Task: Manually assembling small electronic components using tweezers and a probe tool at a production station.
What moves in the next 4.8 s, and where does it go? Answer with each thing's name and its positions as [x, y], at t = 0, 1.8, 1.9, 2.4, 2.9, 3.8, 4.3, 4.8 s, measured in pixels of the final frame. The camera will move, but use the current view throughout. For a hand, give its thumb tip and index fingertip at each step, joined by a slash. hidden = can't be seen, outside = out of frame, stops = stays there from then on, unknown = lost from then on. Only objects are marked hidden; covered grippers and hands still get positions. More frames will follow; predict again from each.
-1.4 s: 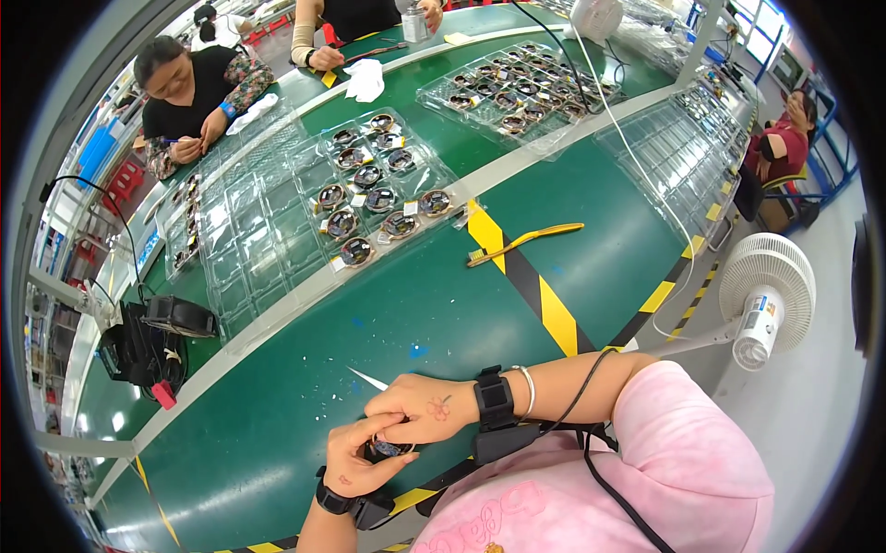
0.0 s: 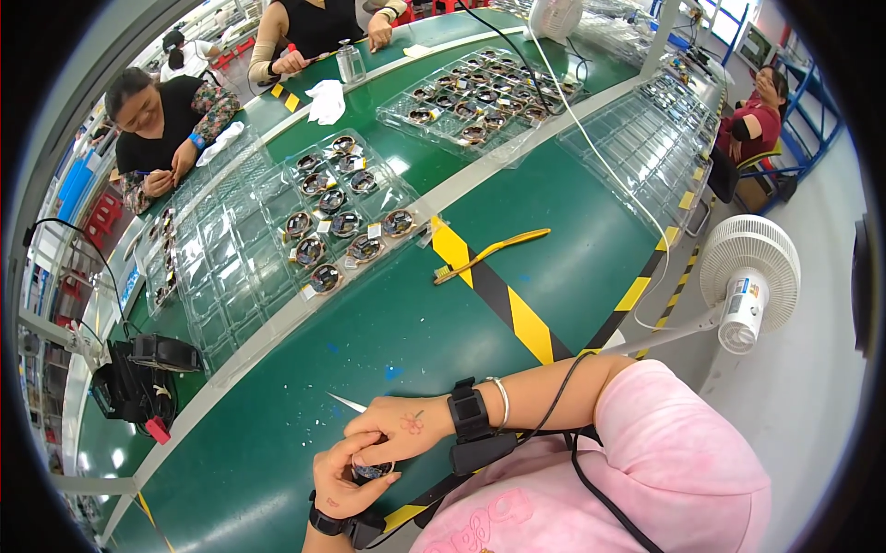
round open smartwatch case: [370, 467] [368, 469] [368, 468] [368, 466] [370, 463] [370, 466] [373, 467] [351, 411]
left hand: [396, 475]/[374, 431] [398, 477]/[369, 434] [398, 477]/[370, 433] [397, 474]/[370, 430] [396, 468]/[371, 426] [398, 471]/[373, 430] [400, 470]/[378, 431] [357, 448]/[326, 409]
right hand: [362, 460]/[381, 447] [356, 457]/[369, 454] [357, 457]/[370, 452] [357, 458]/[371, 449] [358, 455]/[374, 446] [360, 460]/[378, 446] [360, 458]/[380, 444] [343, 404]/[344, 400]

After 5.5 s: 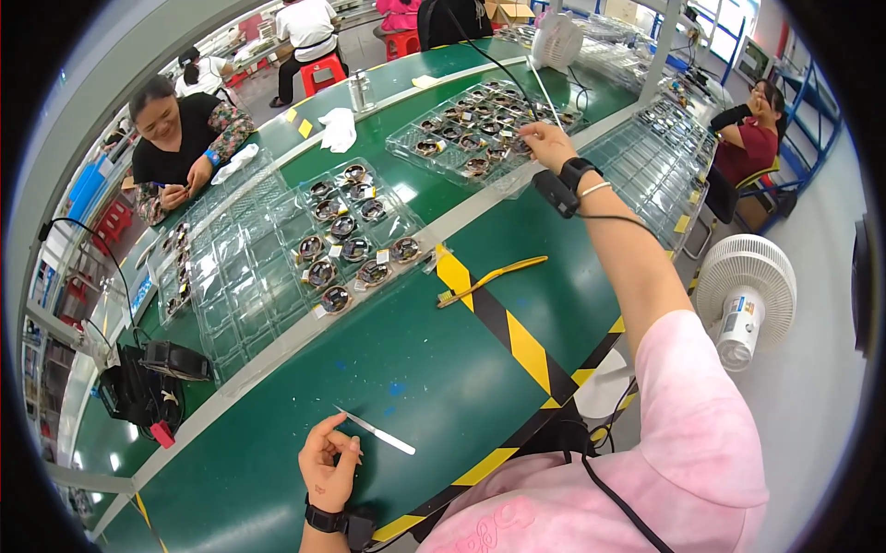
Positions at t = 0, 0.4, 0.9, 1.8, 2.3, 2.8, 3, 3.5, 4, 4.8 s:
round open smartwatch case: [529, 142] [452, 167] [392, 226] stops
round open smartwatch case: [371, 209] [371, 209] [371, 209] [378, 204] [320, 324] [341, 441] [342, 441] [338, 433] stops
left hand: [354, 442]/[343, 415] [358, 441]/[348, 417] [361, 439]/[353, 417] [367, 432]/[360, 411] [354, 431]/[317, 395] [380, 442]/[351, 404] [374, 439]/[348, 409] [376, 437]/[346, 410] [370, 432]/[340, 409] [369, 428]/[338, 405]
right hand: [518, 140]/[518, 137] [456, 159]/[452, 154] [404, 204]/[401, 202] [390, 198]/[392, 194] [340, 288]/[341, 281] [359, 413]/[363, 404] [360, 416]/[362, 406] [367, 420]/[364, 413] [365, 416]/[362, 409] [366, 406]/[357, 404]

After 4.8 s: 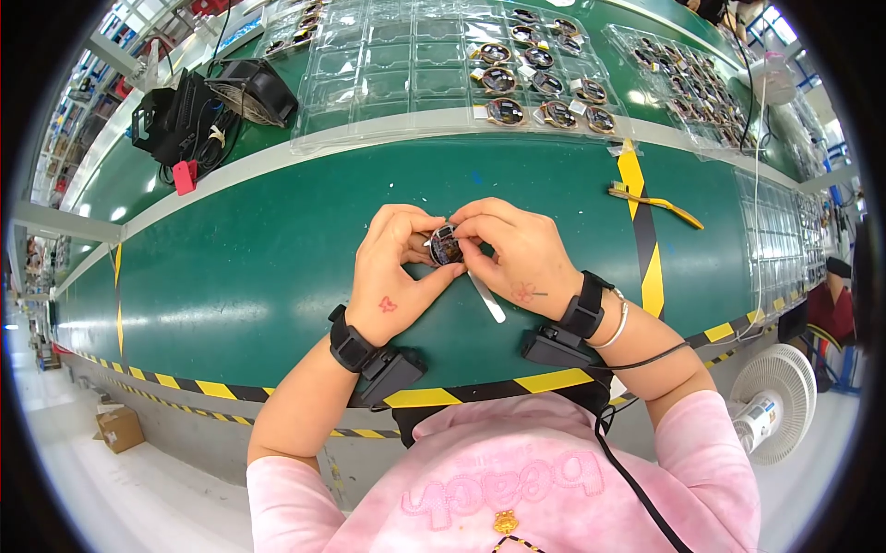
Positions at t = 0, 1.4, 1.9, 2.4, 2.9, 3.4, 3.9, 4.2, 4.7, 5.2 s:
round open smartwatch case: [446, 245] [418, 222] [423, 232] [446, 247] [456, 272] [456, 278] stops
silver metal tweezers: [480, 288] [470, 245] [487, 221] [551, 201] [547, 250] [540, 254] [541, 252] [540, 254] [540, 282] [538, 282]
left hand: [454, 269]/[441, 222] [409, 223]/[415, 188] [417, 237]/[425, 200] [459, 279]/[452, 216] [465, 304]/[473, 242] [463, 305]/[474, 250] [461, 305]/[472, 251] [461, 307]/[472, 253] stops
right hand: [469, 242]/[463, 233] [493, 264]/[495, 254] [510, 231]/[499, 219] [558, 172]/[513, 157] [484, 260]/[477, 249] [472, 265]/[484, 251] [473, 263]/[483, 250] [473, 262]/[484, 253] [470, 269]/[481, 268] [471, 263]/[480, 264]

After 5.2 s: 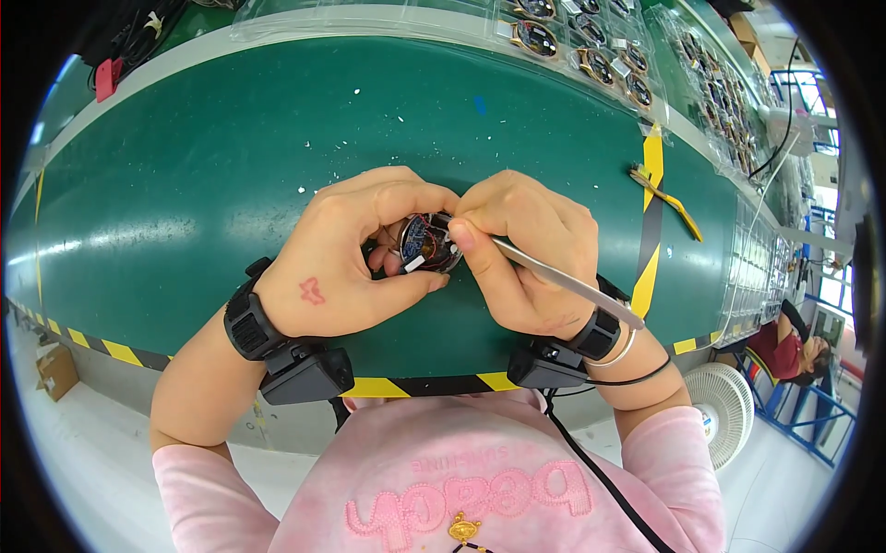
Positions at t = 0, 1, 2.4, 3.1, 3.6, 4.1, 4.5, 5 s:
round open smartwatch case: [429, 242] [430, 228] [634, 31] stops
silver metal tweezers: [548, 274] [567, 265] hidden [554, 244] [556, 232] [570, 205] [567, 181] [583, 183]
left hand: [428, 276]/[451, 214] [434, 263]/[453, 192] [530, 180]/[558, 158] [479, 199]/[508, 181] [478, 197]/[505, 185] [480, 201]/[507, 189] unknown
right hand: [458, 224]/[472, 230] [482, 210]/[493, 210] [543, 198]/[546, 190] [537, 220]/[541, 210] [539, 213]/[541, 185] [563, 201]/[572, 148] [582, 187]/[588, 145] [578, 177]/[599, 125]

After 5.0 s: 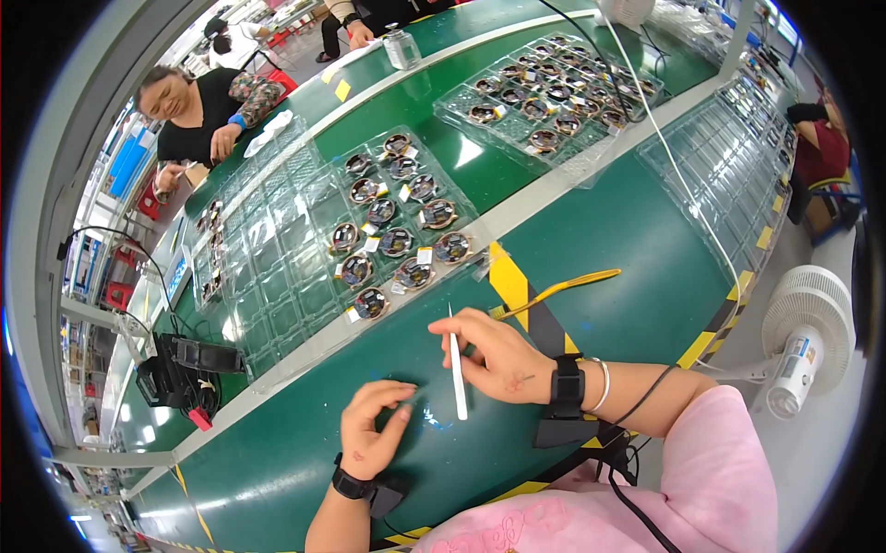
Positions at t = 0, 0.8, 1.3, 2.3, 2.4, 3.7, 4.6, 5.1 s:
round open smartwatch case: [421, 187] [427, 183] [431, 180] [395, 406] [396, 403] [408, 188] stops
silver metal tweezers: [457, 365] [507, 341] [508, 334] [480, 373] stops
left hand: [407, 410]/[411, 393] [440, 187]/[413, 192] [437, 179]/[419, 175] [419, 408]/[394, 370] [420, 408]/[394, 370] [347, 357]/[346, 345] stops
right hand: [460, 357]/[432, 327] [467, 323]/[461, 316] [469, 318]/[464, 316] [446, 359]/[429, 347] [447, 357]/[431, 346] [445, 365]/[437, 358] [447, 363]/[435, 358] [451, 361]/[436, 360]

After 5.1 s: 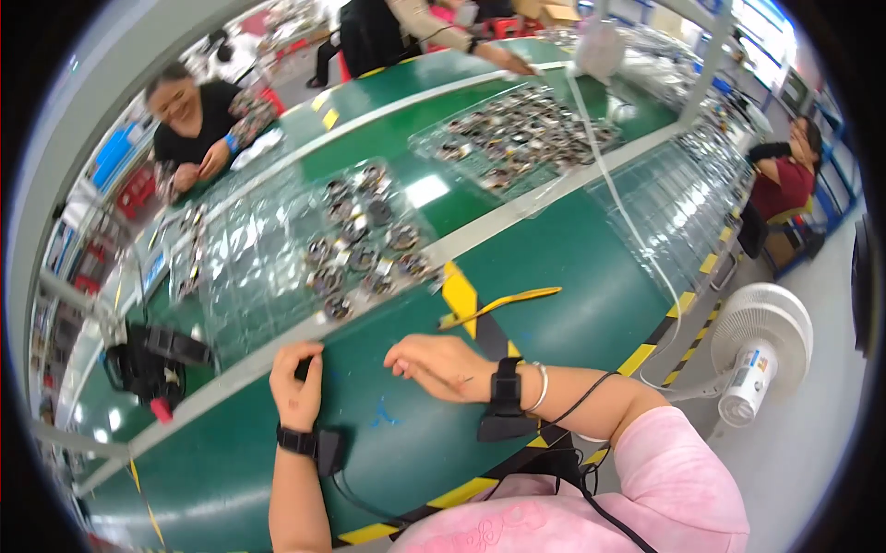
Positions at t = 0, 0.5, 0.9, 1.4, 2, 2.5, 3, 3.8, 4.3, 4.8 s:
round open smartwatch case: [379, 213] [379, 213] [367, 208] [351, 203] [342, 396] [363, 405] stops
silver metal tweezers: [429, 372] [431, 375] [439, 368] [440, 359] [446, 333] [423, 380] [421, 401] [420, 406] stops
left hand: [316, 355]/[317, 347] [340, 289]/[341, 266] [391, 218]/[401, 199] [344, 202]/[346, 191] [369, 405]/[341, 371] [380, 424]/[364, 388] stops
right hand: [408, 362]/[395, 359] [408, 359]/[396, 359] [409, 356]/[399, 357] [409, 354]/[398, 353] [405, 342]/[397, 332] [384, 392]/[382, 388] [380, 404]/[378, 401] stops

